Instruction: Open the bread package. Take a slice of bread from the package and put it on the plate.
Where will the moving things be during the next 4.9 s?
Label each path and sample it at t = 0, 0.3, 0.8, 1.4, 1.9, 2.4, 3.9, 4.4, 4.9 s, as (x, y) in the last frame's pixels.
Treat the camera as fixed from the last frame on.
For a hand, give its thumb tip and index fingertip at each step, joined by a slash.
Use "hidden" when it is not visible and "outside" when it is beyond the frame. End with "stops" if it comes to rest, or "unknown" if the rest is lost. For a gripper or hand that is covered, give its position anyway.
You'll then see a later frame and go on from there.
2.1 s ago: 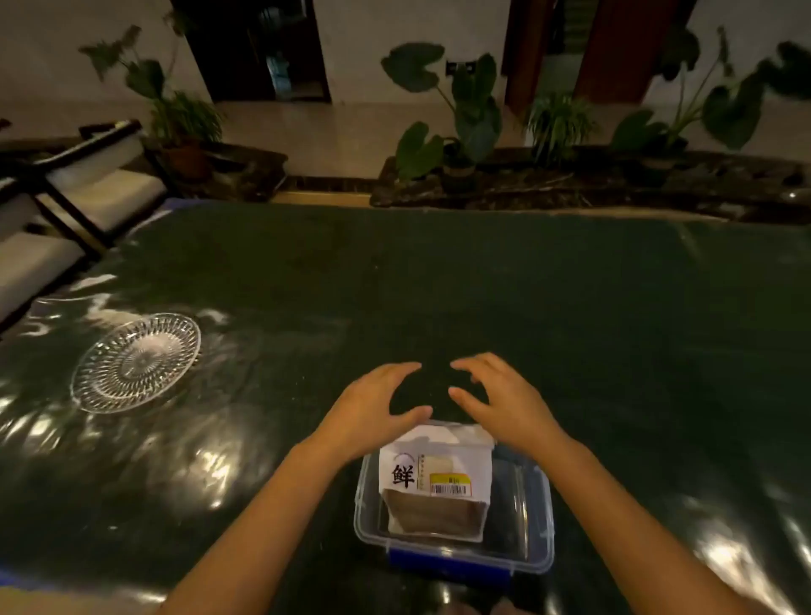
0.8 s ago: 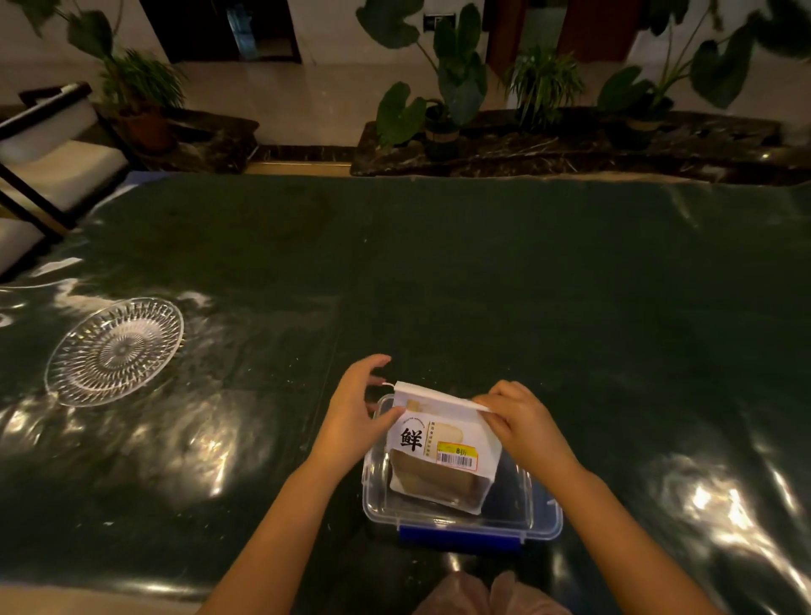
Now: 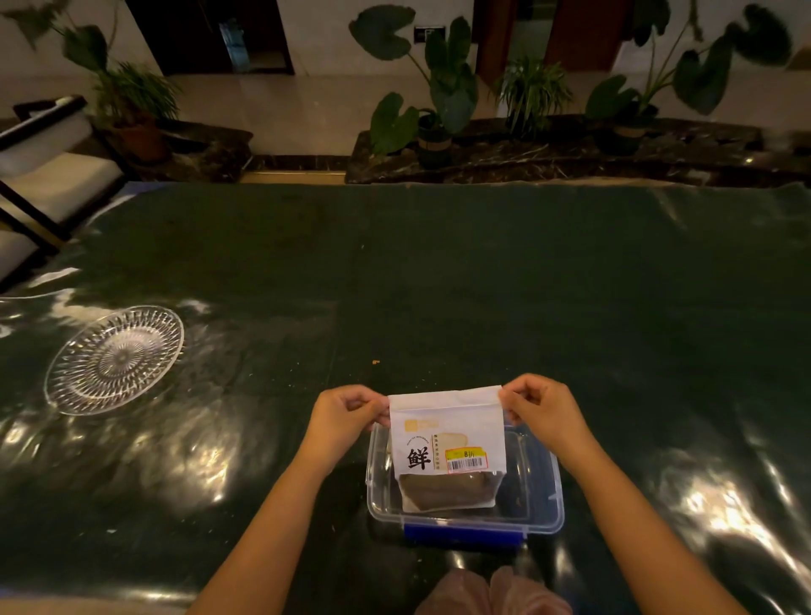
left hand: (385, 400)/(393, 402) (408, 413)/(407, 373) (402, 382)/(408, 384) (413, 385)/(419, 383) (416, 358)/(422, 350) (435, 400)/(444, 390) (415, 382)/(385, 392) (396, 423)/(393, 438) (399, 433)/(402, 443)
right hand: (500, 392)/(498, 396) (498, 387)/(496, 397) (488, 382)/(486, 355) (478, 376)/(475, 380) (478, 377)/(479, 386) (468, 371)/(463, 371) (530, 439)/(528, 445) (512, 438)/(511, 441) (422, 440)/(426, 435)

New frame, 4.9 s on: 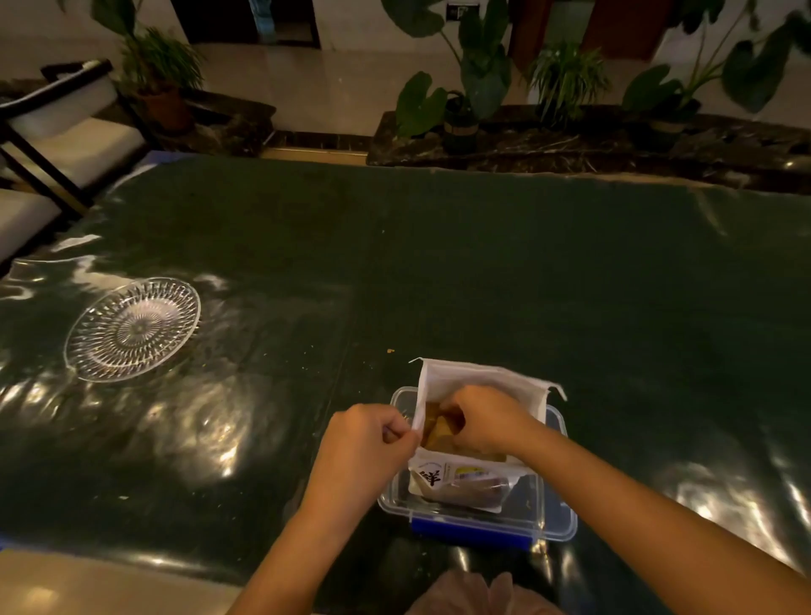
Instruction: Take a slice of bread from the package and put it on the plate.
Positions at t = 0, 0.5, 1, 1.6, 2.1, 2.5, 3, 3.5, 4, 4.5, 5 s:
white paper bread bag: (471, 451) (469, 455) (468, 446) (458, 432) stops
bread slice with notched top: hidden (452, 421) (472, 389) (488, 315) (286, 334) (32, 408) (35, 348) (100, 314) (164, 286) (169, 285) (162, 285)
brown bread slice: hidden (454, 434) (482, 403) (494, 324) (299, 335) (60, 407) (53, 352) (112, 320) (169, 291) (173, 290) (167, 292)
left hand: (418, 430)/(421, 441) (425, 430)/(426, 441) (426, 399)/(412, 356) (458, 344)/(445, 306) (217, 336)/(203, 302) outside outside (54, 322)/(53, 287) (133, 292)/(135, 272) (138, 283)/(137, 267) (133, 283)/(132, 278)
right hand: (438, 436)/(442, 432) (450, 423)/(450, 417) (502, 391)/(488, 372) (523, 271)/(528, 251) (302, 328)/(302, 261) (31, 408)/(42, 348) (37, 344)/(36, 301) (109, 303)/(117, 273) (169, 285)/(179, 264) (179, 280)/(192, 267) (169, 287)/(176, 274)

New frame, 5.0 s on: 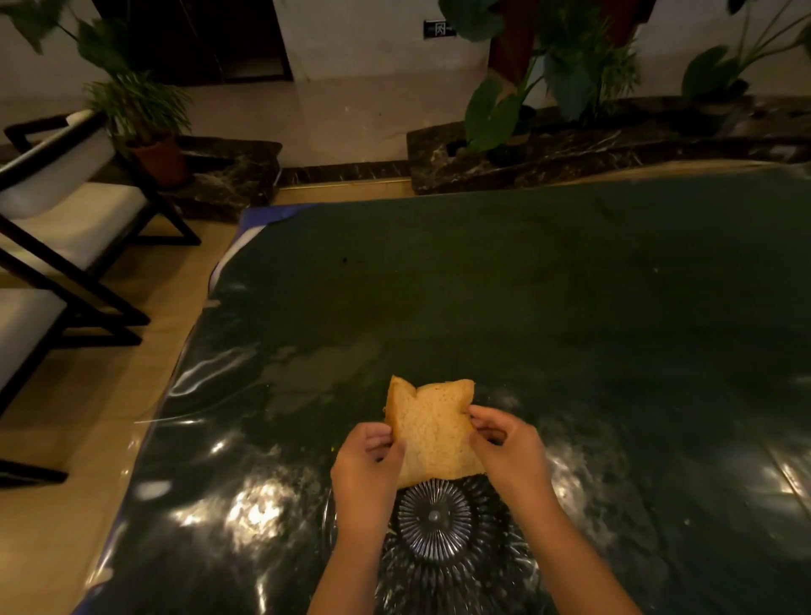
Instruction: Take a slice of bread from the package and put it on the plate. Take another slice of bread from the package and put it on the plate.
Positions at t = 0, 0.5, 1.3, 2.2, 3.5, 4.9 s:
brown bread slice: (435, 434) (437, 473) (439, 490) (432, 482) stops
left hand: (402, 438)/(394, 428) (398, 484)/(395, 475) (393, 482)/(388, 456) outside outside outside
right hand: (466, 431)/(463, 405) (474, 466)/(475, 445) (476, 478)/(474, 458) outside outside outside

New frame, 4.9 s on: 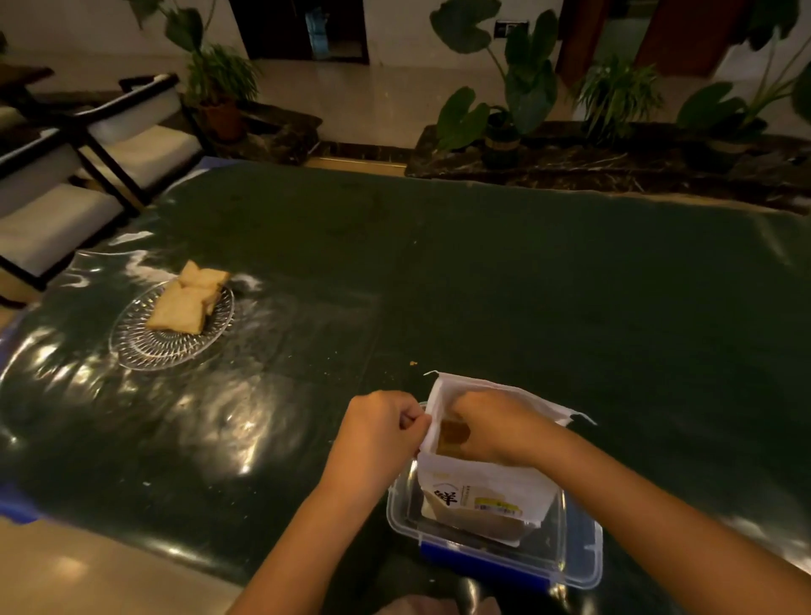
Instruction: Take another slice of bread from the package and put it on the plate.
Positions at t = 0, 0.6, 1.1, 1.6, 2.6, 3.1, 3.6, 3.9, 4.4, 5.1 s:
brown bread slice: hidden hidden (475, 439) (504, 384) (174, 374) outside (73, 317) (111, 308) (136, 320) (163, 325)
square brown bread slice: hidden hidden (479, 451) (520, 413) (166, 398) outside (64, 325) (103, 312) (131, 322) (158, 327)
left hand: (433, 416)/(438, 429) (437, 428)/(442, 442) (437, 424)/(441, 438) (474, 420)/(449, 339) (95, 400)/(87, 381) outside (37, 312)/(38, 299) (83, 302)/(89, 289) (117, 309)/(123, 304) (143, 315)/(153, 299)
right hand: (443, 443)/(445, 429) (468, 452)/(467, 430) (481, 440)/(473, 423) (513, 391)/(500, 380) (187, 368)/(189, 327) outside (93, 308)/(102, 285) (128, 304)/(134, 285) (151, 316)/(161, 304) (177, 322)/(185, 316)

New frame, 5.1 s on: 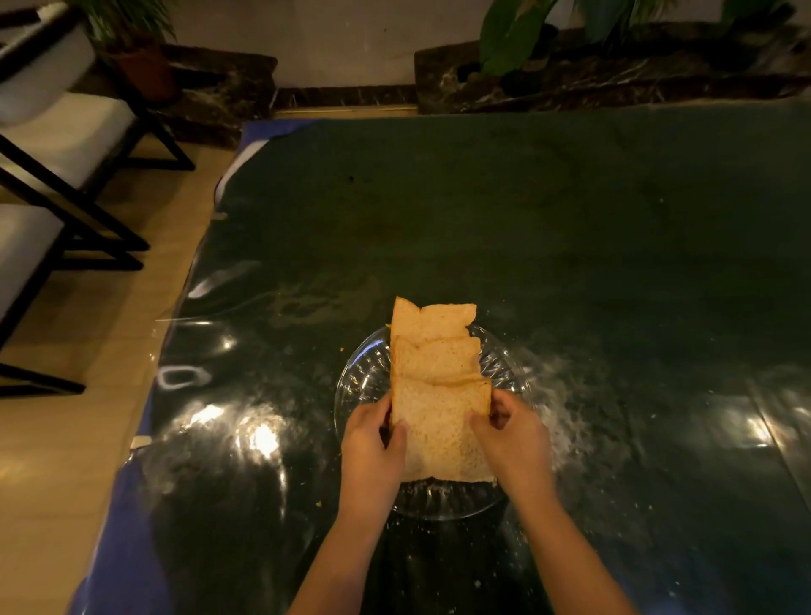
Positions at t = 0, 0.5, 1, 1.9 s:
brown bread slice: (441, 425) (443, 426) (443, 404) (443, 404)
square brown bread slice: (441, 431) (444, 432) (445, 480) (445, 474)
left hand: (403, 417)/(395, 384) (404, 417)/(401, 391) (400, 462)/(402, 438) (399, 444)/(401, 422)
right hand: (469, 414)/(471, 399) (476, 413)/(486, 384) (476, 452)/(488, 434) (483, 439)/(480, 422)

